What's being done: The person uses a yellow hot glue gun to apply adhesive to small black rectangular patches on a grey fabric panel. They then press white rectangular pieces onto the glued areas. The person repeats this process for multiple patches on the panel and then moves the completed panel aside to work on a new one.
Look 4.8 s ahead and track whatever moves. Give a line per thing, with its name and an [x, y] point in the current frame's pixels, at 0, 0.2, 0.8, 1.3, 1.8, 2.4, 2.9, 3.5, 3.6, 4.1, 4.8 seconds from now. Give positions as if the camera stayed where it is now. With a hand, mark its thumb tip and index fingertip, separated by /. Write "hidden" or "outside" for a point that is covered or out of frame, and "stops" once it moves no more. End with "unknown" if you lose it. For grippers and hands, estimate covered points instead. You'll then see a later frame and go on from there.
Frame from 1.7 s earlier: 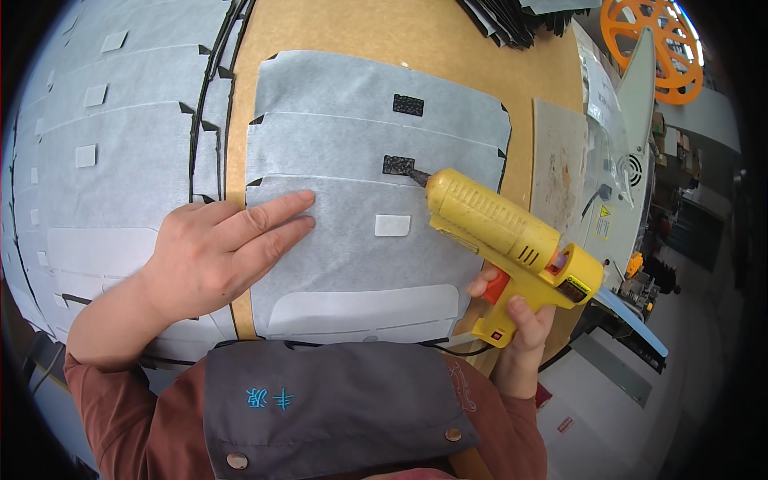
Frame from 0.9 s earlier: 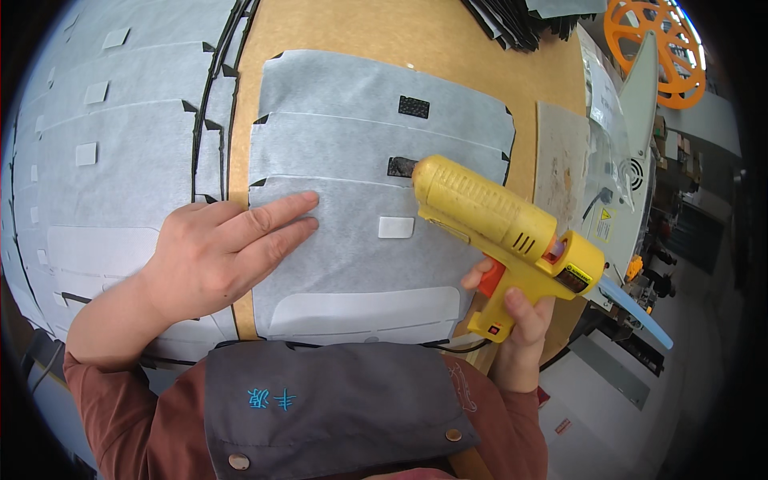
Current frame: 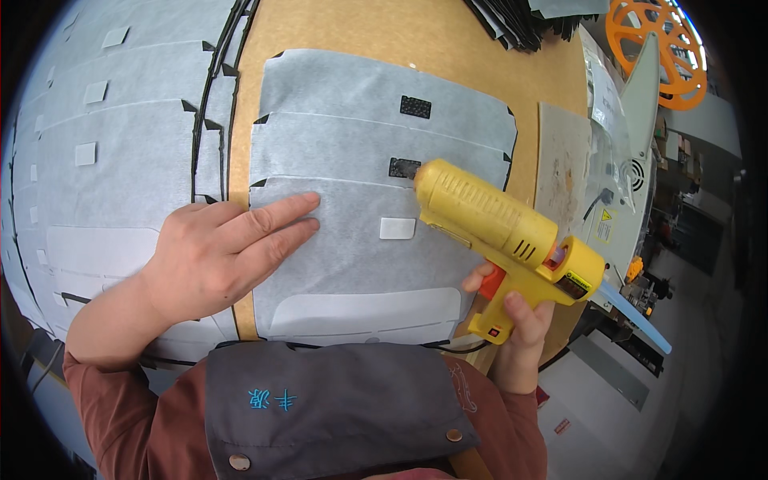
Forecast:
yellow hot glue gun: [514, 239] [508, 249] [521, 239] [522, 245] [507, 244] [565, 226] [544, 210] [562, 238] stops
bunch of white rectangular pieces: hidden hidden hidden hidden hidden hidden [254, 299] [337, 350] [334, 344] [331, 351] hidden
white rectangular piece: hidden hidden hidden hidden hidden hidden hidden hidden hidden [351, 353] [359, 309]
left hand: [272, 243]/[298, 226] [273, 243]/[299, 226] [269, 245]/[295, 226] [273, 243]/[297, 226] [272, 240]/[298, 224] [268, 222]/[294, 215] [271, 338]/[299, 235] [336, 384]/[385, 267] [336, 381]/[386, 263] [340, 351]/[393, 274] [336, 301]/[323, 297]
right hand: [505, 298]/[500, 240] [502, 307]/[499, 248] [513, 295]/[513, 242] [519, 297]/[509, 244] [508, 299]/[496, 243] [573, 244]/[554, 229] [540, 241]/[520, 247] [376, 360]/[393, 373] [359, 350]/[367, 356] [372, 352]/[380, 359] [385, 319]/[390, 308]

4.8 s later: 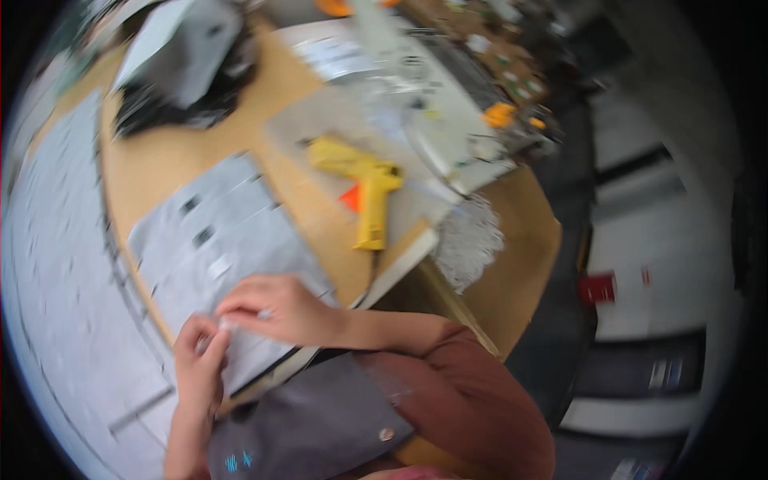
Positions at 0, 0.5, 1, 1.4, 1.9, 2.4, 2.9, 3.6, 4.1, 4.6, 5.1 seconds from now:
yellow hot glue gun: [362, 175] [362, 175] [362, 175] [362, 175] [362, 175] [362, 175] [362, 175] [362, 175] [371, 167] [377, 161] [493, 35]
white rectangular piece: [224, 324] [206, 325] [225, 300] [193, 238] [200, 235] stops
left hand: [224, 332]/[219, 335] [211, 328]/[210, 332] [205, 331]/[203, 344] [179, 278]/[174, 278] [191, 264]/[193, 243] [195, 263]/[201, 239] [197, 268]/[203, 238] [201, 268]/[206, 239] [198, 260]/[197, 231] [182, 304]/[204, 305] [292, 386]/[288, 361]
right hand: [233, 318]/[227, 309] [230, 335]/[220, 325] [242, 286]/[241, 279] [203, 234]/[217, 232] [212, 230]/[227, 231] [231, 224]/[234, 216] [246, 240]/[215, 228] [249, 237]/[220, 231] [373, 207]/[400, 201] [377, 201]/[381, 186] [475, 94]/[457, 64]

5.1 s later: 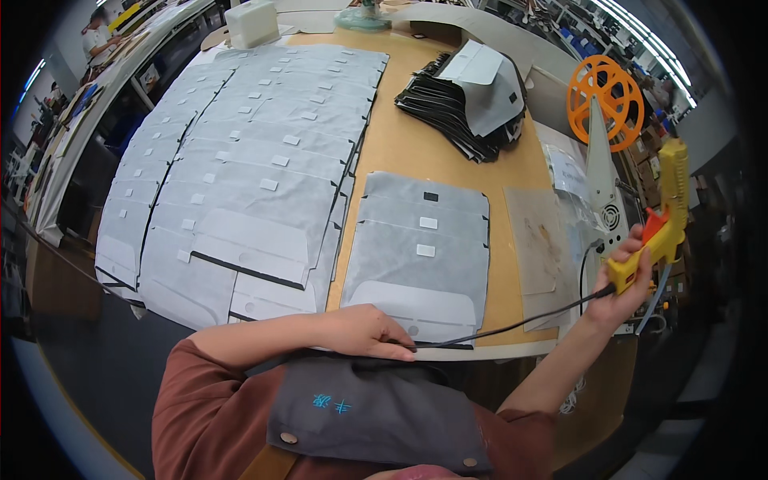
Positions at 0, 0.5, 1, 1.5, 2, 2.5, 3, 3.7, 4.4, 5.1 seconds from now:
yellow hot glue gun: [670, 216] [694, 213] [517, 205] [492, 216] [491, 217] [495, 217] [494, 215] [502, 217] [497, 217] [497, 223]
left hand: [409, 358]/[411, 344] [337, 340]/[333, 335] [363, 263]/[374, 248] [359, 270]/[380, 244] stops
right hand: [644, 252]/[643, 227] [687, 245]/[678, 193] [524, 240]/[511, 214] [496, 247]/[492, 226] [496, 248]/[492, 226] [500, 246]/[493, 229] [499, 244]/[493, 227] [508, 240]/[500, 233] [504, 245]/[497, 229] [502, 250]/[496, 234]

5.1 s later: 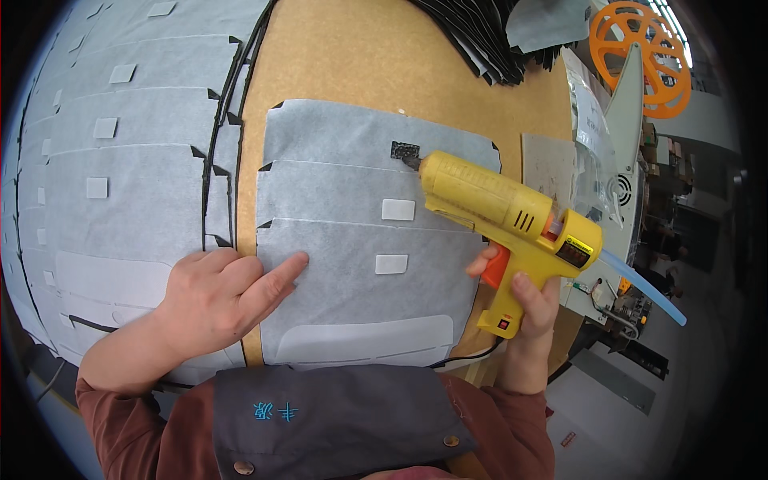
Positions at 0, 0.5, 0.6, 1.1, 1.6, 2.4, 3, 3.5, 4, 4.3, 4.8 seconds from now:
yellow hot glue gun: [517, 226] [524, 226] [524, 226] [519, 223] [518, 211] [525, 221] [522, 218] [524, 225] [519, 224] [523, 224] [515, 209]

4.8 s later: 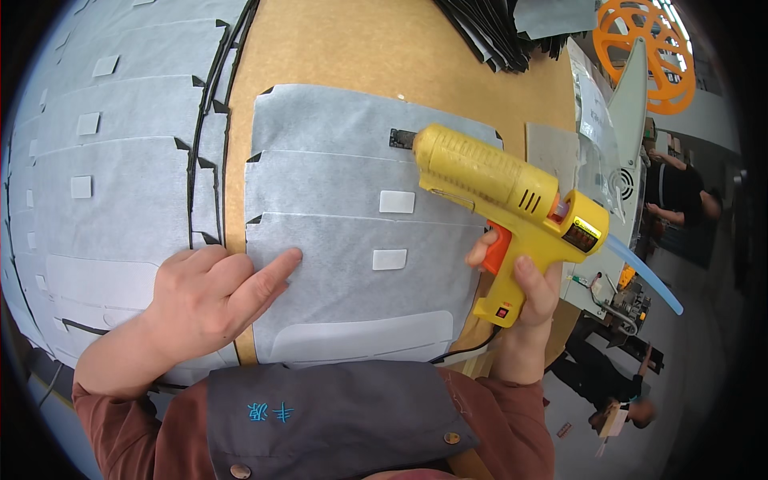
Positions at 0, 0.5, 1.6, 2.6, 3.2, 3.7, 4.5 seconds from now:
yellow hot glue gun: [520, 203] [520, 214] [566, 249] [554, 247] stops
white rectangular piece: hidden hidden hidden hidden [386, 370] [397, 132] [409, 141]
left hand: [264, 285]/[293, 250] [265, 285]/[294, 250] [244, 254]/[266, 221] [349, 399]/[385, 307] [375, 365]/[392, 296] [362, 125]/[367, 107] [360, 143]/[387, 131]
right hand: [520, 261]/[505, 207] [521, 267]/[505, 214] [559, 248]/[540, 231] [426, 359]/[441, 348] [400, 347]/[409, 336] [403, 130]/[414, 131] [415, 118]/[431, 110]

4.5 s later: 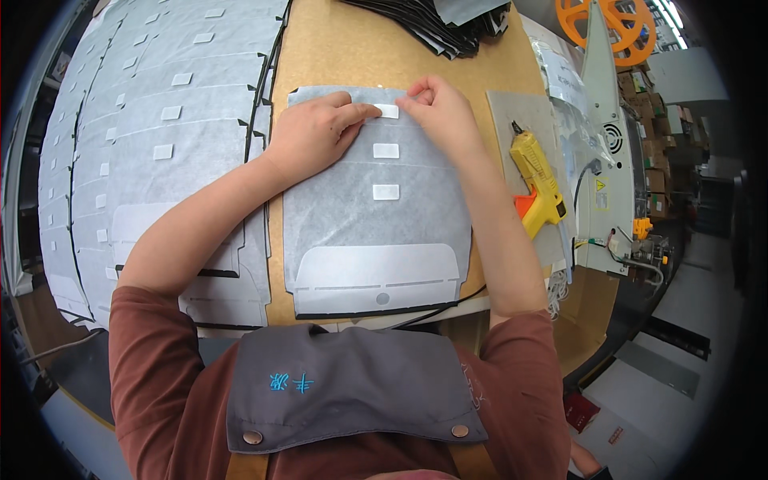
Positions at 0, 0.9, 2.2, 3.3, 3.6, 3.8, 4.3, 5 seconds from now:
left hand: [359, 122]/[376, 112] [367, 133]/[382, 113] [77, 96]/[81, 89] [75, 84]/[86, 62] [76, 81]/[90, 60] [76, 83]/[88, 62] [76, 84]/[88, 63] [181, 77]/[193, 63]
right hand: [398, 104]/[411, 98] [402, 141]/[402, 111] [413, 142]/[414, 117] [419, 146]/[441, 109] [422, 147]/[443, 112] [421, 146]/[441, 111] [416, 148]/[438, 112] [392, 147]/[406, 113]

